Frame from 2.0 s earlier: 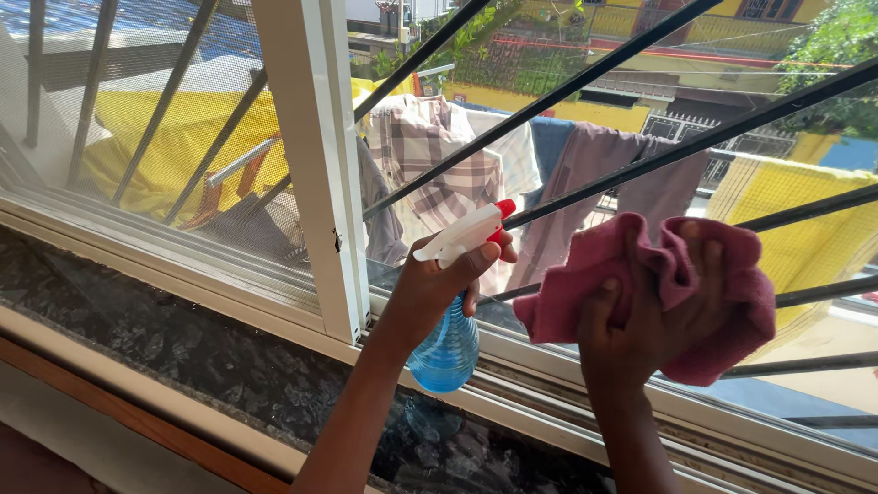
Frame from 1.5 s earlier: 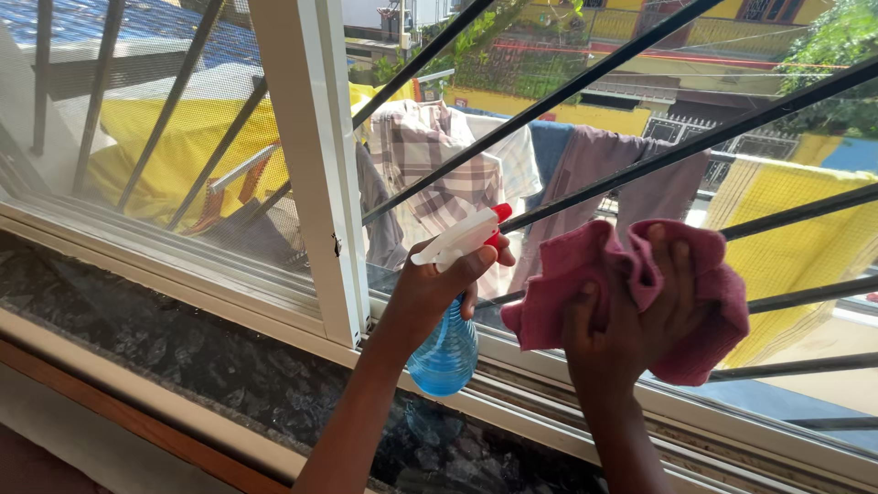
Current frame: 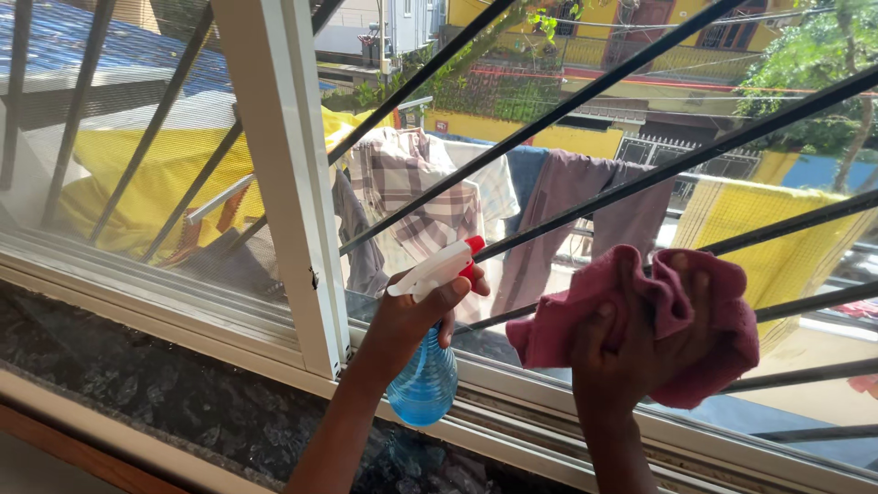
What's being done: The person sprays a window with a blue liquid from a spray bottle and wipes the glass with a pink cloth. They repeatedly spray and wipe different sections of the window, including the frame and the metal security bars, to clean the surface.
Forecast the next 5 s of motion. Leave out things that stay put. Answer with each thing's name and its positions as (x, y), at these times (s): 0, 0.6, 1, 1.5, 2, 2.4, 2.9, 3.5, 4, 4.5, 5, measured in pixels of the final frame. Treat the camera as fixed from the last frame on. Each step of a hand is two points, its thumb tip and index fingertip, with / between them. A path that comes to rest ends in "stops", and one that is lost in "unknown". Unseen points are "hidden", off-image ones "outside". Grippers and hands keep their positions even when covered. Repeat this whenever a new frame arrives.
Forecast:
blue spray bottle: (424, 343) (424, 340) (422, 339) (417, 339) (418, 342) (420, 344) (535, 329) (679, 266) (656, 230) (574, 188) (452, 159)
pink cloth: (642, 322) (599, 322) (617, 318) (607, 317) (616, 313) (680, 326) (757, 323) (829, 290) outside outside (820, 43)
left hand: (462, 281)/(479, 270) (460, 280)/(476, 263) (460, 280)/(476, 275) (454, 282)/(471, 274) (454, 281)/(469, 253) (454, 279)/(472, 271) (603, 236)/(619, 261) (819, 145)/(821, 185) (793, 94)/(805, 107) (681, 26)/(688, 74) outside/(561, 29)
right hand: (601, 307)/(624, 272) (560, 308)/(576, 278) (577, 301)/(596, 274) (570, 303)/(583, 276) (573, 301)/(589, 280) (604, 312)/(663, 277) (714, 303)/(786, 259) (751, 271)/(835, 213) outside outside (719, 41)/outside

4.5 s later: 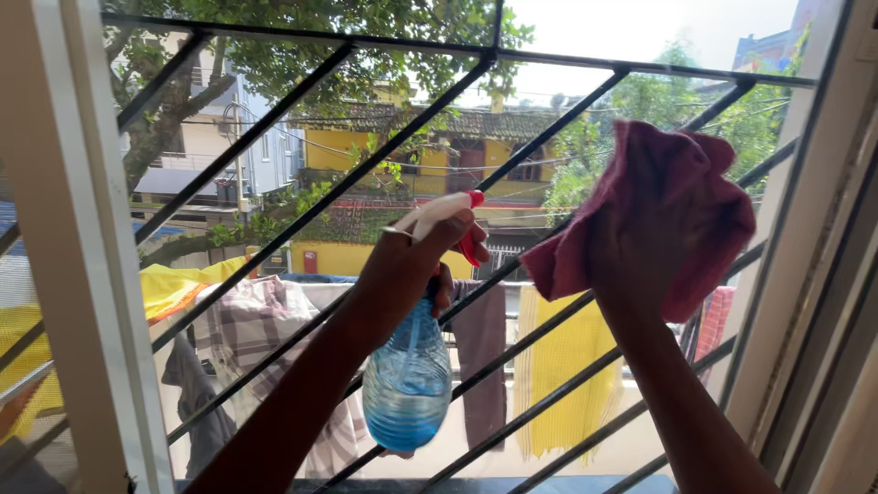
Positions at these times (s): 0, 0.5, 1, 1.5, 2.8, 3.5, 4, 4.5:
blue spray bottle: (416, 329) (309, 323) (329, 286) (355, 282) (364, 205) (301, 176) (273, 181) (253, 188)
pink cloth: (650, 222) (543, 216) (516, 221) (566, 217) (529, 167) (560, 78) (528, 85) (443, 78)
left hand: (460, 217)/(475, 239) (355, 199)/(383, 217) (366, 170)/(390, 191) (385, 167)/(407, 188) (386, 83)/(407, 125) (334, 49)/(355, 92) (320, 38)/(343, 91) (308, 68)/(339, 83)
right hand: (608, 202)/(670, 154) (491, 213)/(521, 155) (479, 226)/(504, 172) (530, 218)/(554, 166) (489, 188)/(490, 172) (510, 85)/(518, 25) (485, 97)/(489, 18) (404, 102)/(409, 28)

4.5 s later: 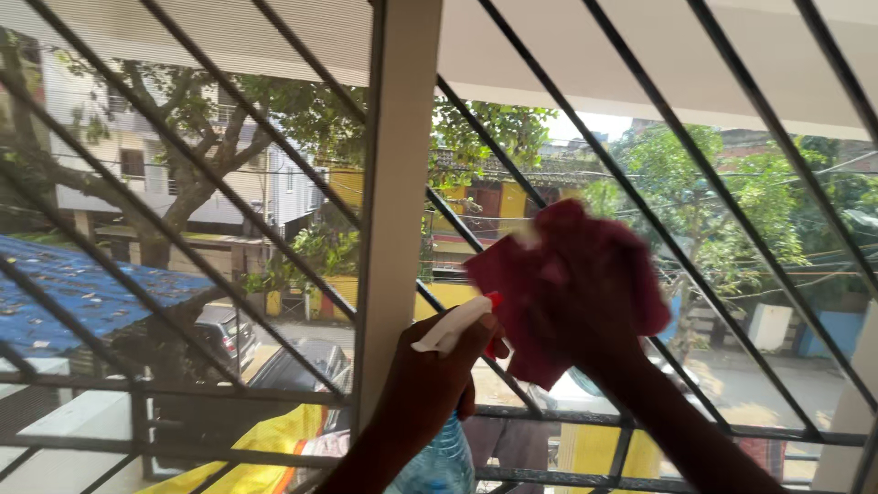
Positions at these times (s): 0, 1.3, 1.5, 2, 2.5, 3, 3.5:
blue spray bottle: (442, 425) (445, 394) (451, 401) (454, 388) (460, 386) (510, 394) (553, 373)
pink cloth: (567, 288) (520, 318) (559, 287) (614, 296) (692, 281) (734, 300) (710, 330)
left hand: (484, 321)/(498, 319) (465, 283)/(475, 288) (479, 294)/(486, 280) (481, 280)/(493, 295) (493, 279)/(502, 297) (542, 290)/(551, 306) (619, 286)/(617, 271)
right hand: (529, 302)/(535, 244) (470, 343)/(453, 307) (506, 296)/(509, 248) (570, 308)/(576, 256) (615, 289)/(627, 256) (679, 295)/(703, 243) (665, 323)/(694, 272)

